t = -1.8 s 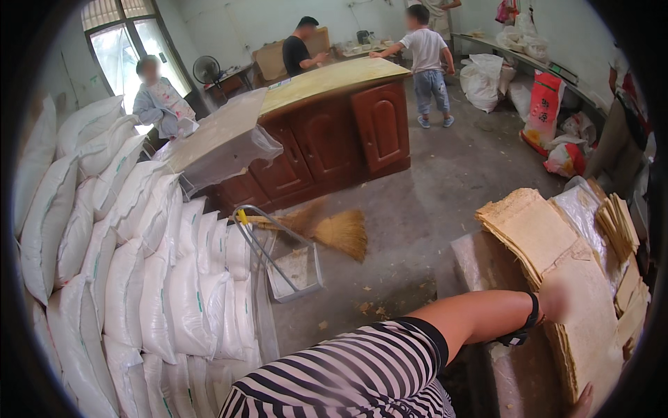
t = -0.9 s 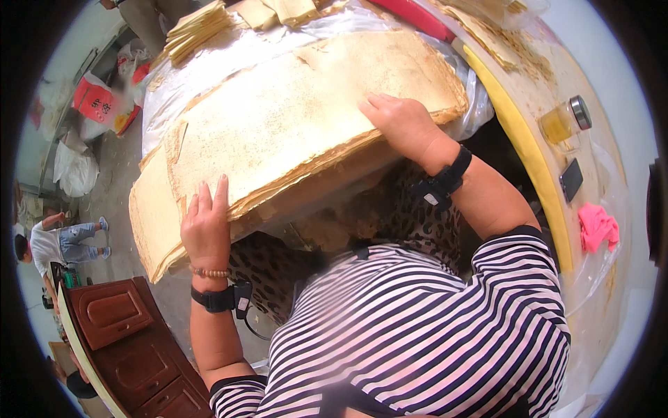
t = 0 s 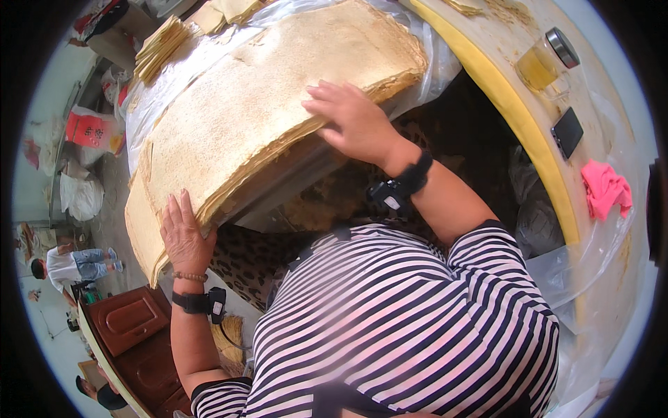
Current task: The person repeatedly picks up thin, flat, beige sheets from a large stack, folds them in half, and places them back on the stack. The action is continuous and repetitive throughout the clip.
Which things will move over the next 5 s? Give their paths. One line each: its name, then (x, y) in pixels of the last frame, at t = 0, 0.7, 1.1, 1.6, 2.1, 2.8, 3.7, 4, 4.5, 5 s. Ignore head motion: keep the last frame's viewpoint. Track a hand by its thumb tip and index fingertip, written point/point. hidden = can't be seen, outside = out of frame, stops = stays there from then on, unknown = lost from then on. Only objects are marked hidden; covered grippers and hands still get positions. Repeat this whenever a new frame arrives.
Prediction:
thin beige sheet: (273, 104) (273, 104) (273, 104) (275, 86) (280, 80) (277, 71) (279, 51) (295, 35) (216, 116) (237, 113)
left hand: (207, 229)/(182, 191) (332, 113)/(323, 101) (366, 82)/(349, 66) (386, 79)/(366, 75) (384, 74)/(379, 76) (373, 55)/(370, 60) (358, 23)/(354, 28) outside (163, 167)/(168, 163) (190, 164)/(138, 165)
right hand: (328, 122)/(309, 101) (412, 70)/(400, 70) (414, 80)/(400, 78) (420, 74)/(407, 72) (417, 75)/(407, 72) (397, 75)/(395, 72) (400, 81)/(397, 75) (384, 64)/(380, 59) (279, 69)/(282, 71) (249, 97)/(263, 96)

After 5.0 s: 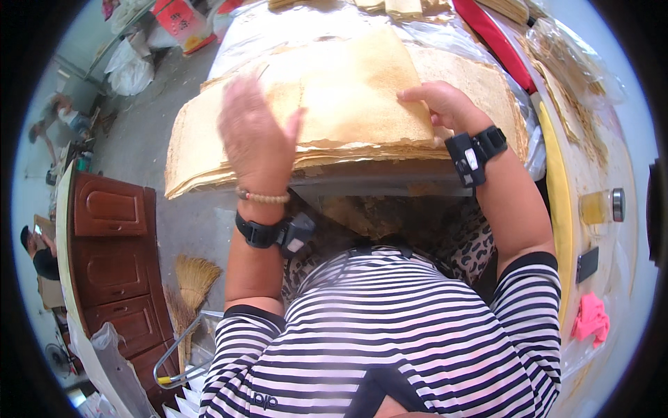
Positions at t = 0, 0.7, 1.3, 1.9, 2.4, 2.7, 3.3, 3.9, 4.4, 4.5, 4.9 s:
thin beige sheet: (350, 92) (248, 66) (226, 44) (364, 104) (379, 128) (402, 134) (397, 103) (406, 108) (401, 102) (400, 102) (409, 103)
left hand: (312, 109)/(263, 72) (233, 83)/(226, 65) (247, 68)/(247, 43) (259, 152)/(255, 164) (357, 235)/(371, 233) (315, 157)/(339, 121) (352, 108)/(334, 112) (343, 117)/(344, 111) (348, 77)/(332, 81) (349, 78)/(328, 76) (415, 142)/(410, 95)
right hand: (397, 93)/(400, 99) (361, 113)/(364, 86) (401, 73)/(382, 80) (422, 71)/(433, 45) (411, 169)/(403, 148) (450, 182)/(443, 154) (418, 140)/(428, 104) (462, 128)/(458, 122) (457, 103)/(462, 116) (456, 103)/(462, 116) (454, 106)/(465, 108)

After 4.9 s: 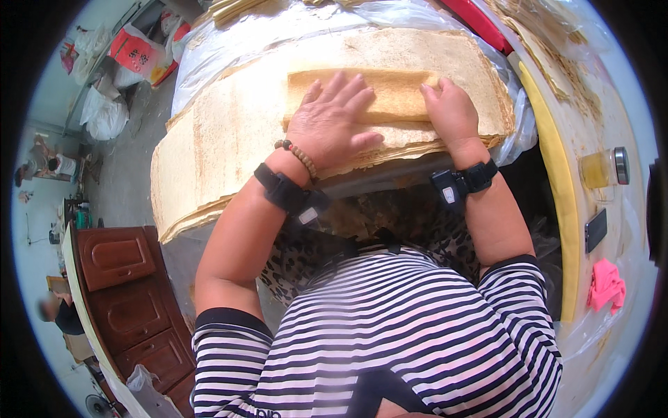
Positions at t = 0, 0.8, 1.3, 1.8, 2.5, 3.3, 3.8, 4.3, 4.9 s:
thin beige sheet: (371, 96) (364, 87) (247, 27) (249, 40) stops
thin beige sheet: hidden (324, 148) (324, 148) (324, 148) (373, 93) (358, 98) (347, 98) (362, 13) (281, 107)
left hand: (384, 139)/(370, 88) (320, 95)/(334, 79) (253, 52)/(239, 53) (408, 91)/(410, 74) (459, 110)/(454, 114) (469, 85)/(464, 88) (477, 86)/(475, 88) (402, 41)/(395, 33) (263, 154)/(277, 156)
right hand: (422, 87)/(436, 86) (390, 118)/(392, 70) (402, 119)/(409, 87) (517, 125)/(500, 117) (486, 122)/(480, 116) (459, 94)/(461, 89) (446, 82)/(450, 76) (434, 72)/(431, 54) (341, 75)/(355, 101)

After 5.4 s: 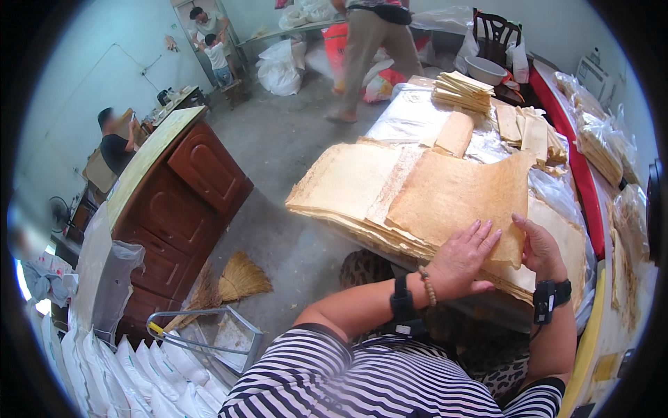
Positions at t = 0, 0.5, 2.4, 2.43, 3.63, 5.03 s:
thin beige sheet: (459, 199) (445, 153) (468, 222) (468, 221) (477, 235) (495, 220)
left hand: (487, 270)/(496, 227) (438, 171)/(437, 170) (410, 224)/(403, 220) (395, 220)/(388, 220) (460, 287)/(466, 297) (465, 230)/(462, 197)
right hand: (516, 210)/(507, 218) (486, 235)/(488, 225) (523, 218)/(526, 210) (523, 215)/(531, 204) (480, 288)/(471, 274) (497, 256)/(508, 232)

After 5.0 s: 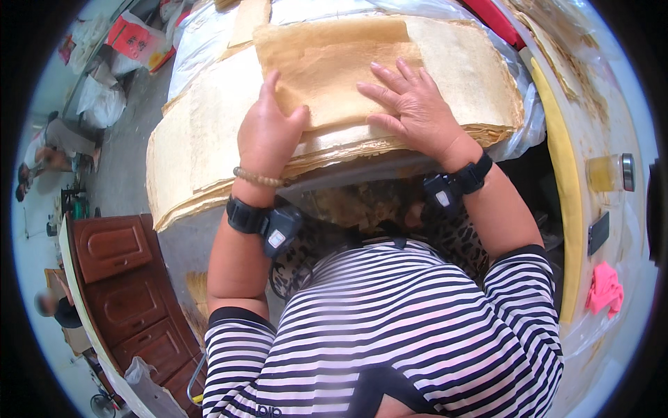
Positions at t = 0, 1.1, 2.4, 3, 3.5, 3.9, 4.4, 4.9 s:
thin beige sheet: (339, 73) (356, 78) (324, 3) (241, 28) hidden hidden hidden hidden
thin beige sheet: hidden hidden (369, 74) (369, 74) (369, 74) (290, 102) (309, 98) (307, 97)
left hand: (306, 111)/(278, 80) (317, 83)/(288, 56) (252, 27)/(266, 7) (244, 24)/(237, 22) (200, 192)/(198, 187) (200, 196)/(197, 186) (197, 182)/(195, 172) (192, 163)/(191, 158)
right hand: (368, 112)/(365, 76) (408, 66)/(413, 67) (413, 76)/(423, 36) (410, 87)/(412, 60) (335, 118)/(328, 96) (242, 160)/(238, 141) (232, 164)/(232, 150) (206, 165)/(218, 155)

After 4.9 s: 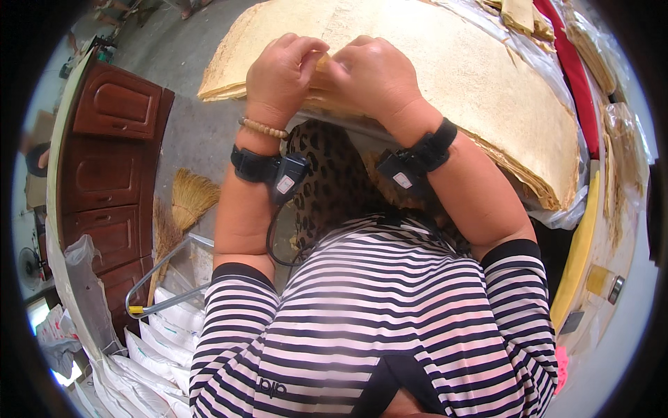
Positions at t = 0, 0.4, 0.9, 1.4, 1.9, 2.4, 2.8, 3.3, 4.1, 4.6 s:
thin beige sheet: (449, 78) (452, 76) (447, 70) (467, 70) outside outside (531, 98) (520, 125) (544, 133) (595, 160)
left hand: (318, 52)/(321, 46) (336, 81)/(333, 71) (345, 88)/(344, 75) (366, 65)/(363, 66) (374, 41)/(382, 27) (425, 62)/(424, 43) (524, 109)/(527, 85) (524, 129)/(524, 120) (545, 106)/(528, 105) (520, 99)/(506, 85)
right hand: (331, 63)/(343, 64) (346, 50)/(352, 55) (357, 49)/(365, 58) (376, 18)/(384, 27) outside (519, 8)/(497, 5) (613, 167)/(607, 160) (567, 188)/(562, 186) (529, 145)/(547, 131) (638, 200)/(631, 203)

